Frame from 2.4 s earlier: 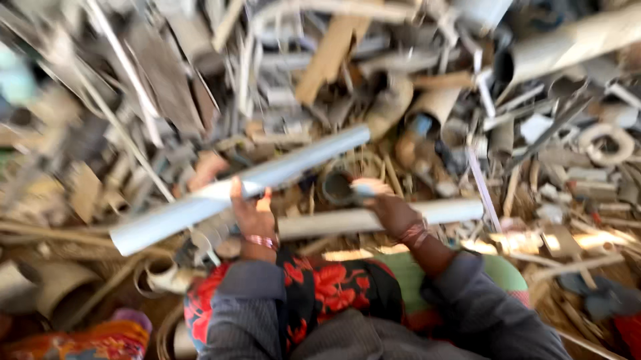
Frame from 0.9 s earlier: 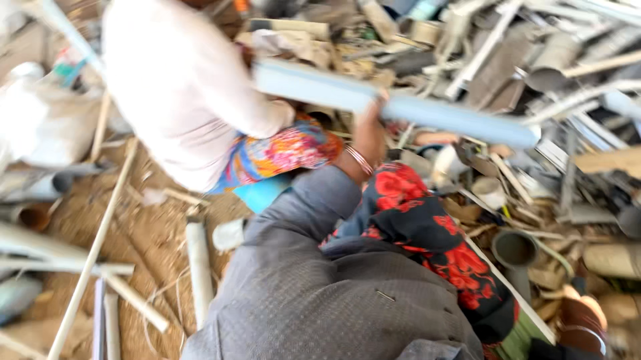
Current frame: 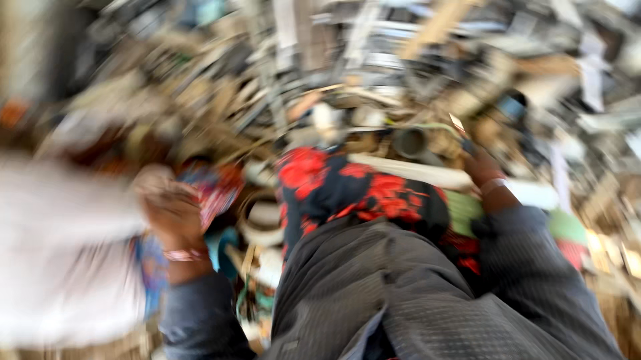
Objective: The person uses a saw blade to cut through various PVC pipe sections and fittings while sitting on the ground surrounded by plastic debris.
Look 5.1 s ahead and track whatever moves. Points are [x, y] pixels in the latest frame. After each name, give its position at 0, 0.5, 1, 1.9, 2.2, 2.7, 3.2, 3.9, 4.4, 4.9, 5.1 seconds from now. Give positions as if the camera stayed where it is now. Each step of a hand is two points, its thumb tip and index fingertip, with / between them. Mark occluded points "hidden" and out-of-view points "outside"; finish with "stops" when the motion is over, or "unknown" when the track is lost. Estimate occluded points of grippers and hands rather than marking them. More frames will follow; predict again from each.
red saw blade with blue taped handle: [458, 126] [524, 108] [579, 65] outside [604, 48] [570, 25] [630, 45] hidden hidden [637, 40] [566, 82]
wide short gray PVC pipe ring: hidden hidden hidden hidden hidden hidden hidden hidden hidden [522, 35] [414, 132]
left hand: [137, 195]/[156, 182] [356, 136]/[363, 138] [393, 163]/[389, 170] [395, 170]/[395, 175] [393, 172]/[391, 177] [391, 172]/[389, 177] [389, 173]/[389, 178] [385, 176]/[385, 182] [391, 174]/[387, 182] [390, 178]/[382, 181] [381, 200]/[382, 182]
right hand: [459, 150]/[466, 149] [515, 152]/[508, 163] [565, 103]/[556, 110] outside [599, 83]/[586, 97] [560, 54]/[546, 62] [623, 52]/[608, 60] outside/[639, 47] outside [602, 92]/[583, 98] [555, 128]/[545, 120]

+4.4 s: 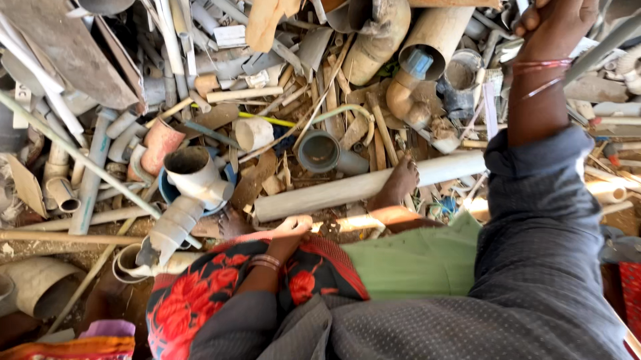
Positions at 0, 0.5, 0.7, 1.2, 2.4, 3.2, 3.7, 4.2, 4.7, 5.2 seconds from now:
red saw blade with blue taped handle: hidden [580, 132] [489, 176] [444, 234] [444, 267] [439, 220] [436, 222] [424, 197] [428, 203] [411, 196]
wide short gray PVC pipe ring: hidden [411, 113] [317, 250] hidden [354, 257] [351, 264] [352, 260] [359, 235] [299, 206] [309, 199]
left hand: [310, 222]/[310, 228] [311, 223]/[303, 221] [311, 247]/[303, 223] [304, 257]/[298, 252] [332, 285]/[340, 276] [332, 279]/[332, 272] [334, 272]/[335, 270] [338, 259]/[338, 257] [296, 235]/[301, 229] [304, 216]/[300, 209]
right hand: outside [544, 209]/[515, 196] [490, 240]/[472, 213] [454, 258]/[442, 234] [453, 296]/[435, 258] [445, 274]/[428, 245] [441, 268]/[424, 239] [435, 257]/[423, 240] [437, 257]/[423, 231] [421, 247]/[411, 233]

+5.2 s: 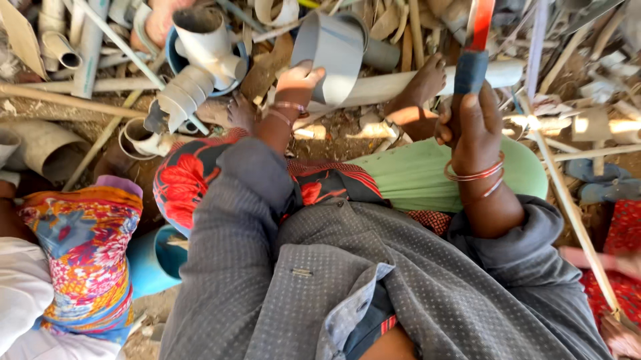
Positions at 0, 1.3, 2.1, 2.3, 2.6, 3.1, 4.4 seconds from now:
red saw blade with blue taped handle: [480, 25] [380, 3] [307, 41] outside outside [333, 20] [320, 40]
wide short gray PVC pipe ring: [330, 57] [295, 17] [293, 17] [287, 15] [292, 15] [303, 13] [272, 65]
left hand: [323, 76]/[318, 70] [320, 68]/[320, 67] [320, 73]/[317, 74] [320, 74]/[315, 75] [324, 79]/[321, 77] [323, 83]/[322, 73] [230, 64]/[275, 38]
right hand: [473, 94]/[459, 84] [369, 78]/[371, 48] [371, 93]/[362, 78] [376, 86]/[384, 63] [383, 101]/[391, 53] [372, 91]/[379, 82] [355, 91]/[350, 78]

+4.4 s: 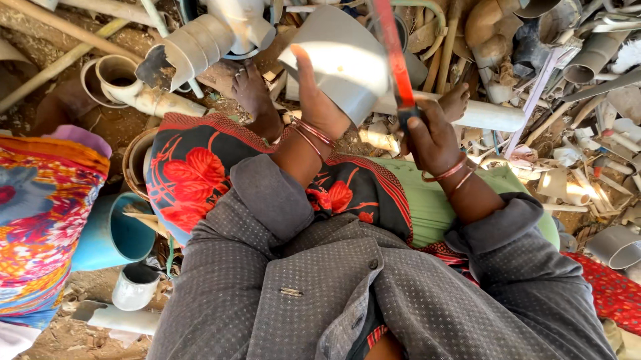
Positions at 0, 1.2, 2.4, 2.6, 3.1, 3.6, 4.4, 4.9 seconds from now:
red saw blade with blue taped handle: [394, 55] [333, 90] [333, 73] [370, 45] [318, 80] [359, 36] [331, 55] [325, 67]
wide short gray PVC pipe ring: [335, 65] [343, 70] [349, 72] [348, 71] [346, 59] [342, 58] [335, 65] [332, 68]
left hand: [291, 50]/[347, 35] [297, 55]/[354, 43] [293, 50]/[360, 39] [291, 45]/[351, 37] [303, 51]/[352, 30] [316, 55]/[357, 47] [311, 54]/[348, 55] [312, 53]/[350, 58]
right hand: [415, 121]/[409, 103] [381, 139]/[376, 126] [378, 135]/[379, 119] [382, 121]/[386, 110] [362, 140]/[365, 110] [366, 123]/[368, 102] [365, 120]/[366, 105] [359, 127]/[360, 111]

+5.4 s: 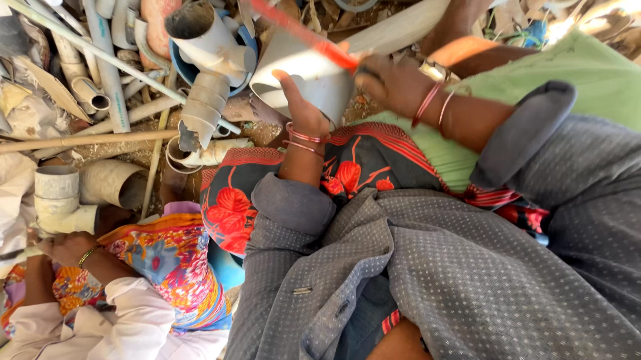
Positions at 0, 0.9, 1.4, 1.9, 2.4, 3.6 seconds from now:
red saw blade with blue taped handle: [306, 36] [310, 32] [299, 49] [287, 84] [307, 28] [285, 93]
left hand: [274, 74]/[321, 45] [262, 70]/[311, 36] [259, 71]/[303, 38] [243, 74]/[287, 35] [232, 88]/[273, 42] [228, 88]/[279, 34]
right hand: [359, 89]/[357, 70] [360, 97]/[357, 73] [359, 88]/[360, 76] [353, 110]/[351, 87] [358, 83]/[356, 68] [352, 116]/[351, 95]

